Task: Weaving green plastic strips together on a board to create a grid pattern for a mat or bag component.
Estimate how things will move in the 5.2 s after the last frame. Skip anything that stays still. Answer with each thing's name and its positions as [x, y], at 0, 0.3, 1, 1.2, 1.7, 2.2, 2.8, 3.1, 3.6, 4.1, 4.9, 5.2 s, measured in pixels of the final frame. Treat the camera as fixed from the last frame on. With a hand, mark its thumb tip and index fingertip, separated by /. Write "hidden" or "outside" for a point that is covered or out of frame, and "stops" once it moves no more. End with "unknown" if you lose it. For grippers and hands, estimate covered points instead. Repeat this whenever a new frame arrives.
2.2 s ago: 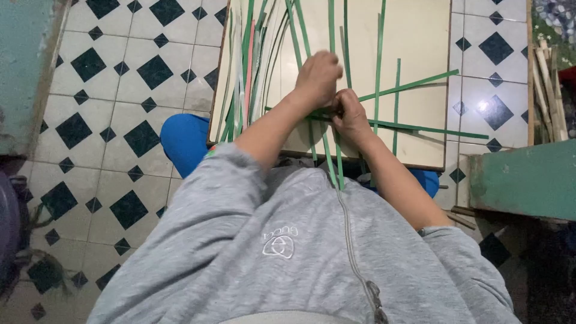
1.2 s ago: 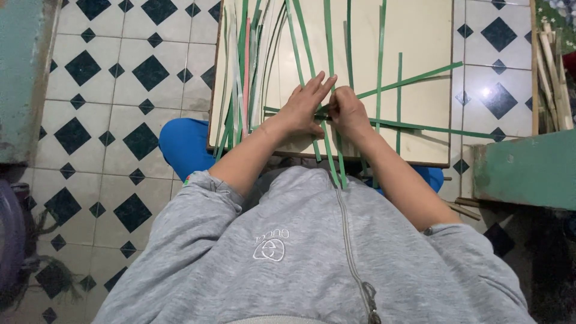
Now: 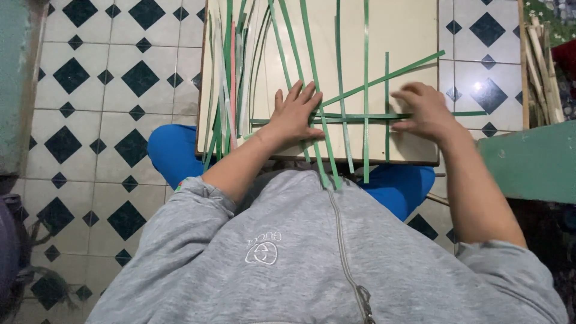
long green plastic strip: [344, 95] [346, 94] [350, 103] [348, 103] [348, 103] [348, 103] [348, 103] [348, 105] [351, 106] [349, 110] [343, 111] [343, 111]
left hand: [327, 136]/[321, 95] [326, 137]/[320, 95] [326, 137]/[321, 94] [320, 144]/[322, 92] [314, 147]/[321, 92] [313, 147]/[320, 92] [313, 144]/[321, 87] [314, 143]/[325, 89] [320, 140]/[328, 88] [326, 141]/[329, 94] [299, 135]/[310, 89] [305, 141]/[305, 94]
right hand: [391, 130]/[392, 96] [372, 125]/[365, 83] [378, 122]/[376, 96] [424, 112]/[420, 105] [427, 108]/[419, 106] [412, 106]/[404, 105] [413, 113]/[404, 111] [407, 107]/[406, 93] [405, 100]/[402, 87] [407, 110]/[400, 106] [338, 127]/[335, 117] [338, 125]/[332, 118]

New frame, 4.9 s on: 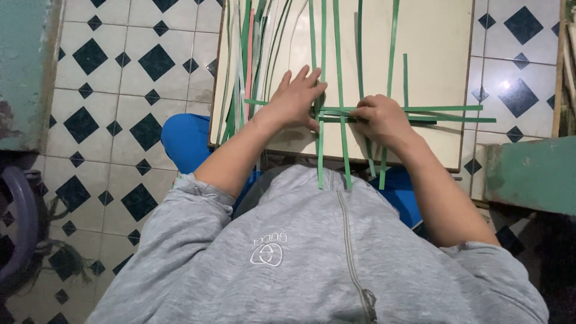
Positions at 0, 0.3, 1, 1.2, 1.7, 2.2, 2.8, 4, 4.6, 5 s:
left hand: [315, 132]/[329, 85] [320, 138]/[323, 89] [317, 138]/[320, 88] [311, 141]/[318, 89] [310, 153]/[316, 97] [314, 154]/[318, 94] [314, 150]/[317, 92] [308, 136]/[322, 94] [312, 102]/[317, 100] [315, 103]/[317, 100]
right hand: [356, 125]/[353, 114] [355, 123]/[350, 116] [359, 123]/[352, 115] [360, 123]/[352, 116] [360, 123]/[351, 115] [354, 121]/[347, 115] [314, 114]/[314, 114] [336, 136]/[338, 128] [323, 153]/[329, 136] [322, 153]/[328, 138]

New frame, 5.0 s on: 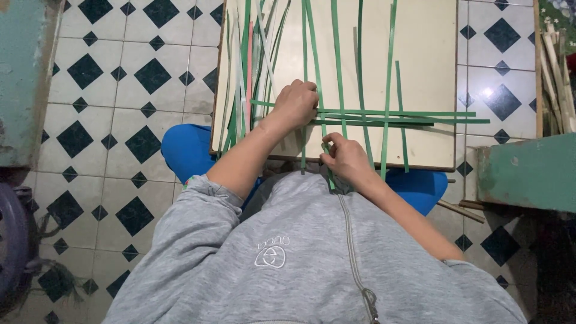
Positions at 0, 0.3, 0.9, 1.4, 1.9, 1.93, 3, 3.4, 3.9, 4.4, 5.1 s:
long green plastic strip: [362, 112] [362, 112] [362, 112] [362, 112] [362, 112] [362, 112] [358, 115] [360, 97] [349, 91] [508, 46] [443, 19]
left hand: [311, 109]/[313, 106] [321, 117]/[322, 92] [359, 169]/[375, 140] [341, 151]/[348, 116] [354, 174]/[376, 144] [355, 175]/[377, 145] [354, 187]/[379, 158] [355, 188]/[382, 159] [356, 186]/[380, 160] stops
right hand: [320, 156]/[325, 143] [325, 155]/[327, 141] [410, 108]/[409, 102] [372, 148]/[387, 131] [373, 153]/[383, 130] [373, 154]/[383, 132] [325, 112]/[323, 110] [331, 94]/[334, 96] [419, 106]/[421, 101] [529, 89]/[528, 84] [462, 89]/[461, 74]

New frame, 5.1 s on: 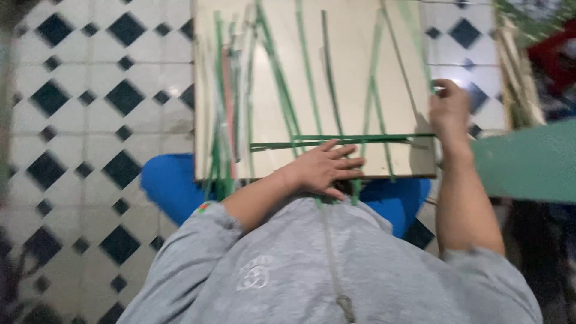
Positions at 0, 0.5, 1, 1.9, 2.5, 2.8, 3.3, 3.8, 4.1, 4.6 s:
long green plastic strip: [412, 31] [231, 75] [243, 95] stops
long green plastic strip: [288, 99] [288, 99] [288, 99] [288, 99] [297, 103] [309, 102] stops
left hand: [342, 202]/[363, 174] [321, 188]/[360, 167] [345, 199]/[365, 172] [340, 199]/[364, 169] [343, 201]/[364, 170] [346, 200]/[370, 171] [352, 207]/[353, 175] [349, 198]/[371, 171] stops
right hand: [436, 98]/[434, 83] [245, 136]/[242, 121] [334, 126]/[321, 121] [350, 139]/[343, 131] [296, 103]/[294, 78] [306, 101]/[304, 80] [318, 122]/[318, 114] [305, 134]/[305, 130] stops

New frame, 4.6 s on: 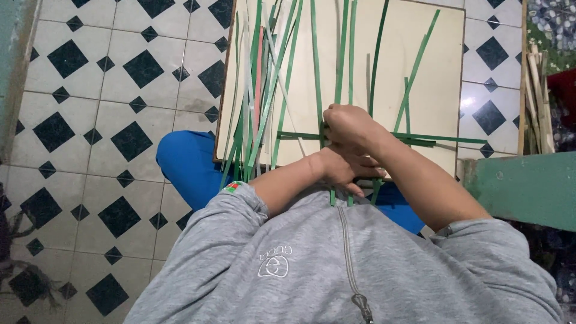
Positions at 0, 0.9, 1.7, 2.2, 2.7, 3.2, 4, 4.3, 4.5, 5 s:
dark green plastic strip: [402, 135] [382, 116] [367, 129] [379, 130] stops
long green plastic strip: [404, 101] [406, 107] [407, 107] [407, 107] [398, 103] [380, 92] [374, 102] [374, 102] [375, 99] [379, 113]
right hand: [331, 132]/[332, 128] [401, 95]/[396, 89] [382, 136]/[377, 132] [377, 190]/[386, 185] [382, 200]/[388, 185] [385, 192]/[392, 183] [362, 195]/[360, 188] [382, 194]/[387, 187] [388, 193]/[394, 185] [378, 191]/[368, 193]

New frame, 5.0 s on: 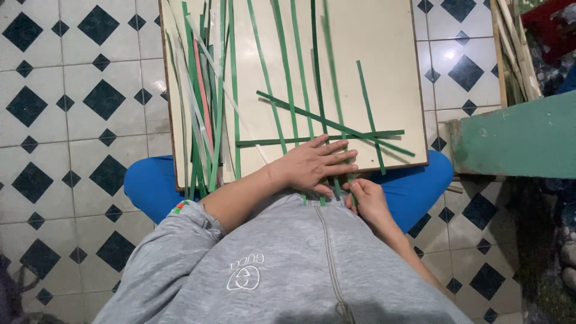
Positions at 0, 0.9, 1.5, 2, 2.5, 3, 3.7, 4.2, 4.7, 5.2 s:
dark green plastic strip: [334, 124] [352, 112] [374, 106] [391, 114] [387, 118] [388, 112] [398, 85] [418, 81] [363, 135] [308, 164]
short green plastic strip: [371, 117] [371, 117] [371, 117] [371, 117] [371, 117] [369, 118] [392, 94] stops
right hand: [353, 183]/[343, 186] [403, 115]/[393, 109] [388, 111]/[379, 100] [404, 120]/[396, 109] [374, 130]/[371, 115] [371, 119]/[368, 106] [392, 91]/[389, 83] [424, 78]/[416, 66] [367, 129]/[359, 123] [296, 150]/[288, 142]

